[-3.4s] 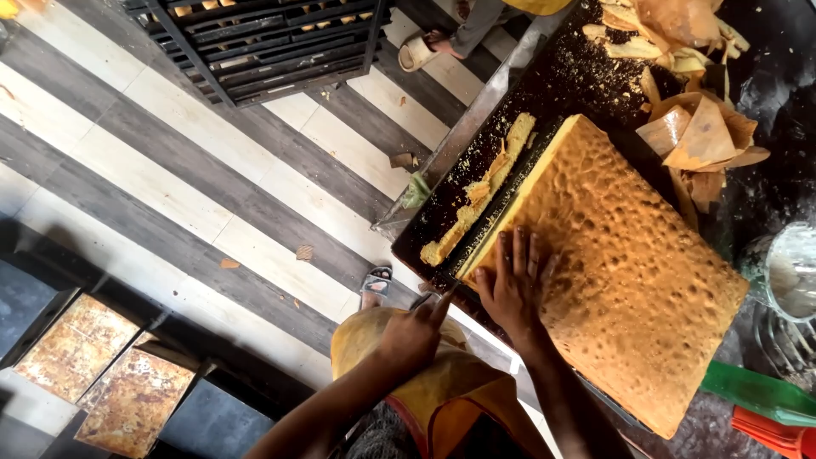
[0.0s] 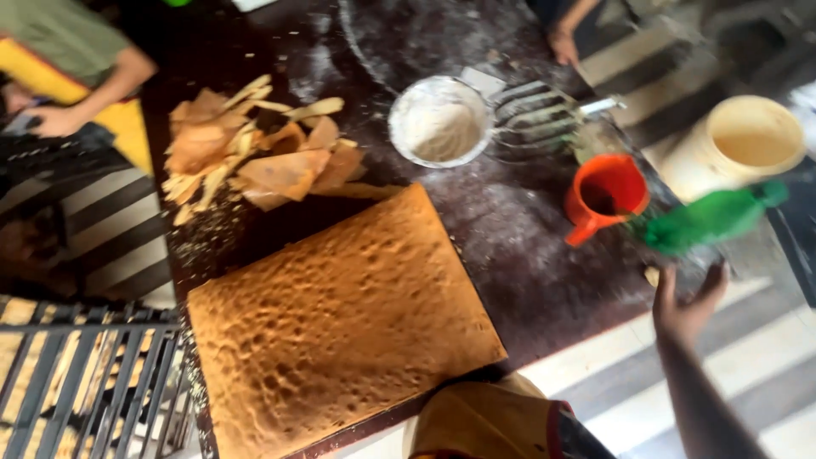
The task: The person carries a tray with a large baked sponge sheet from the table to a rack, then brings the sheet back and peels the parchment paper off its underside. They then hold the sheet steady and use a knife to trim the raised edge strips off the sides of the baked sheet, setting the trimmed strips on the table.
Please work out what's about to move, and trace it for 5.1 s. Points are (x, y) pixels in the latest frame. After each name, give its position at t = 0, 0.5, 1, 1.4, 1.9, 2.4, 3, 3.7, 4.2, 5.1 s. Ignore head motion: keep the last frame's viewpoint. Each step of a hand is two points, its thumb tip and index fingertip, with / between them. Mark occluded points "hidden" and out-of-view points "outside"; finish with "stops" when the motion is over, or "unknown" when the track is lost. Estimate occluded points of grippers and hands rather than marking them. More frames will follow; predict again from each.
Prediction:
large baked sponge sheet: (342, 325) (345, 320) (350, 297) (341, 287) (324, 326) (342, 308) (352, 278) (346, 267) stops
long knife: hidden hidden (148, 358) (144, 303) (191, 340) (238, 377) (220, 367) (255, 362) (221, 292) (234, 230)
right hand: (657, 272)/(712, 264) (504, 307)/(494, 299) (500, 353)/(492, 355) (445, 408)/(440, 397) (505, 307)/(487, 298) (510, 332)/(493, 324) (506, 318)/(498, 321) (464, 309)/(471, 270) (319, 286)/(300, 249) (263, 215)/(257, 191)

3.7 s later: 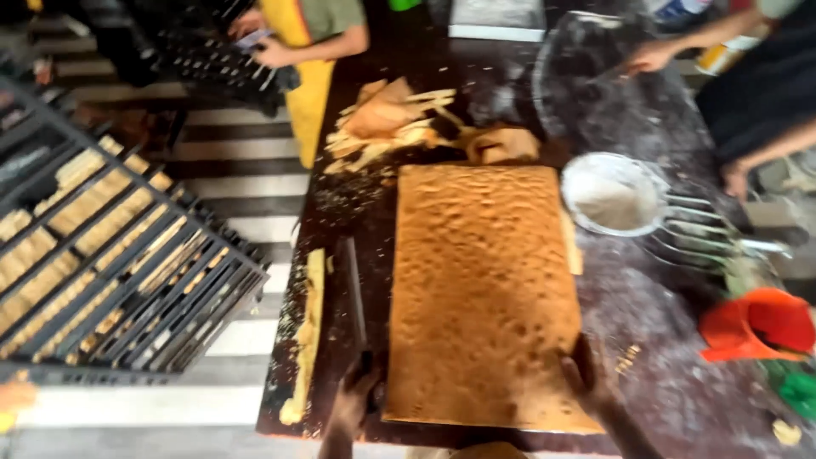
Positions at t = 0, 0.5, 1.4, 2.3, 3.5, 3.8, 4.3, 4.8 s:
long knife: (356, 306) (379, 229) (406, 189) (408, 190) (405, 187) (403, 193) (409, 205) (418, 214)
left hand: (374, 368)/(375, 354) (390, 293)/(374, 270) (413, 241)/(407, 217) (413, 238)/(407, 215) (412, 232)/(404, 213) (411, 241)/(402, 216) (419, 256)/(407, 226) (429, 263)/(423, 246)
right hand: (564, 361)/(584, 330) (450, 271)/(453, 232) (424, 191)/(427, 170) (424, 190)/(425, 165) (425, 188)/(424, 165) (423, 188)/(426, 165) (421, 195)/(423, 172) (419, 227)/(422, 199)

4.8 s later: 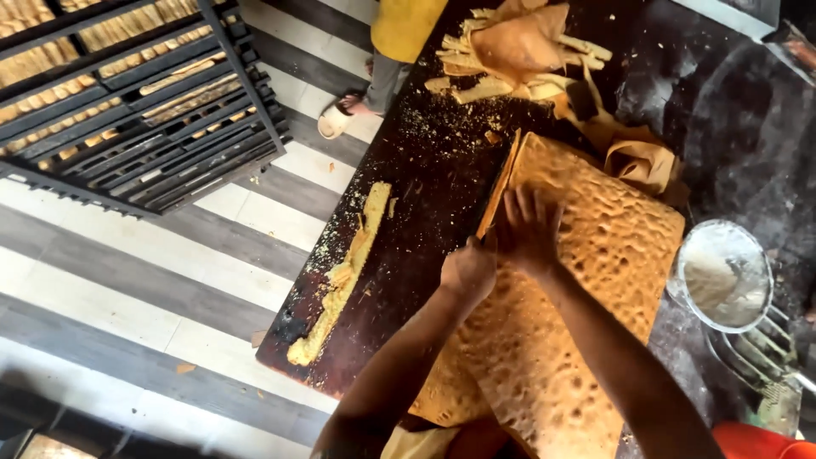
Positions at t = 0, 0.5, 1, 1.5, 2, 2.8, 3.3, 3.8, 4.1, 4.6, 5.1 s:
long knife: (493, 204) (490, 212) (479, 242) (489, 225) (489, 218) (479, 242) (482, 244) (478, 241) (474, 256) (481, 252) (494, 227)
left hand: (481, 264)/(482, 241) (478, 270)/(483, 237) (471, 289)/(473, 251) (476, 281)/(477, 255) (474, 277)/(474, 258) (464, 305)/(467, 270) (468, 297)/(476, 258) (469, 293)/(471, 267) (464, 309)/(465, 279) (469, 302)/(474, 276) (489, 280)/(488, 257)
right hand: (490, 222)/(506, 190) (492, 227)/(507, 196) (487, 233)/(504, 200) (489, 228)/(506, 197) (491, 231)/(504, 198) (491, 227)/(500, 197) (485, 240)/(500, 208) (489, 243)/(497, 211) (488, 245)/(496, 214) stops

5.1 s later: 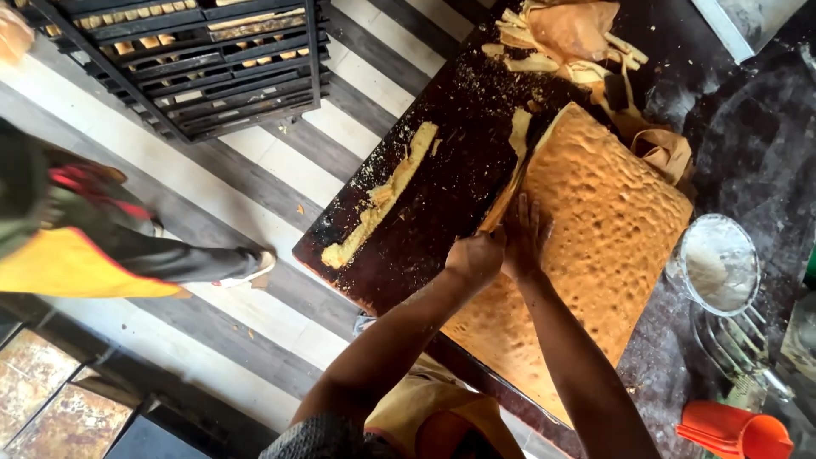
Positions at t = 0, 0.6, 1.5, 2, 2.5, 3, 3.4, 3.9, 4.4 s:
long knife: (505, 204) (510, 198) (497, 219) (505, 212) (493, 225) (491, 225) (482, 237) (471, 257) (468, 263)
left hand: (491, 252)/(493, 232) (498, 248)/(495, 233) (482, 258)/(483, 239) (487, 255)/(486, 237) (466, 274)/(481, 235) (471, 275)/(477, 239) (464, 285)/(469, 251) (451, 306)/(460, 269) (448, 313)/(455, 278)

